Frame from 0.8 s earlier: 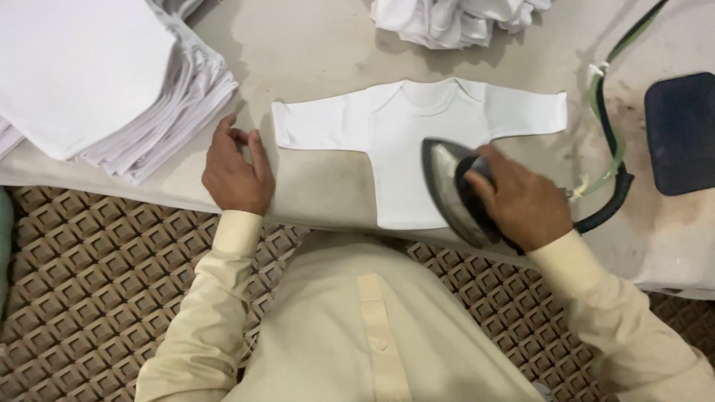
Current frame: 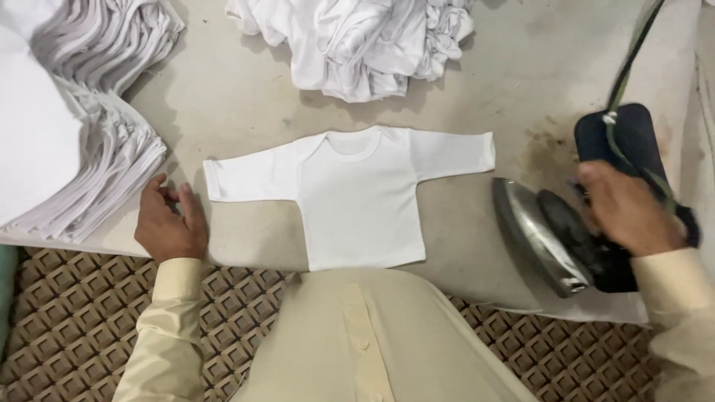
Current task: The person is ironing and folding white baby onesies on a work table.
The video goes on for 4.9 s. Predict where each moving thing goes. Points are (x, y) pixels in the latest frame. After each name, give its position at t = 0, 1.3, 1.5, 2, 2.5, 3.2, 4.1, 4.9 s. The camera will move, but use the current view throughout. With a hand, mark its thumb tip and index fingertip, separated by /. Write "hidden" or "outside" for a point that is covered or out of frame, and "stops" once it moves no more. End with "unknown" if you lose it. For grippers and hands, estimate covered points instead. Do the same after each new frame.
steam iron: (561, 240) hidden hidden (613, 177) stops
flat white long-sleeved baby shirt: (357, 195) outside (2, 105) outside stops
crumpled white baby shirt: hidden hidden hidden hidden outside outside (318, 219) (345, 235)
left hand: (183, 188)/(163, 177) outside outside (57, 204)/(40, 198) (196, 226)/(198, 219) (266, 179)/(264, 161) (283, 230)/(293, 224) (307, 280)/(312, 257)
right hand: (583, 180)/(575, 180) outside (135, 6)/outside (307, 185)/(305, 161) outside (340, 41)/(346, 41) (351, 273)/(347, 258) (428, 258)/(420, 250)

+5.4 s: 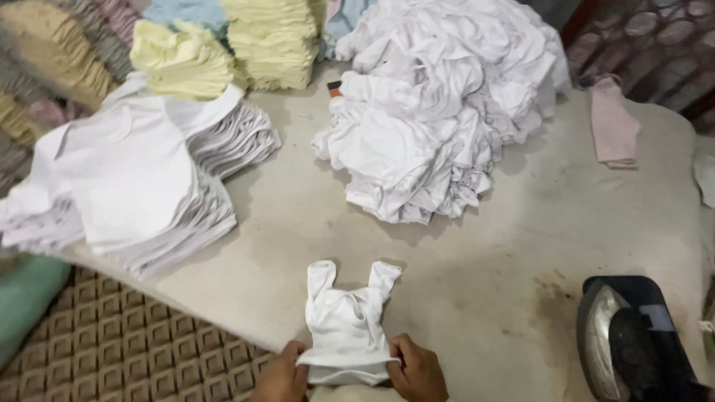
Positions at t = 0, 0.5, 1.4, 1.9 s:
crumpled white baby shirt: (349, 326) (338, 320) (343, 304) (359, 268)
left hand: (306, 359)/(309, 354) (282, 345)/(288, 339) (277, 301)/(285, 286) (279, 276)/(295, 279)
right hand: (393, 359)/(396, 357) (393, 350)/(394, 351) (415, 326)/(416, 313) (445, 323)/(436, 329)

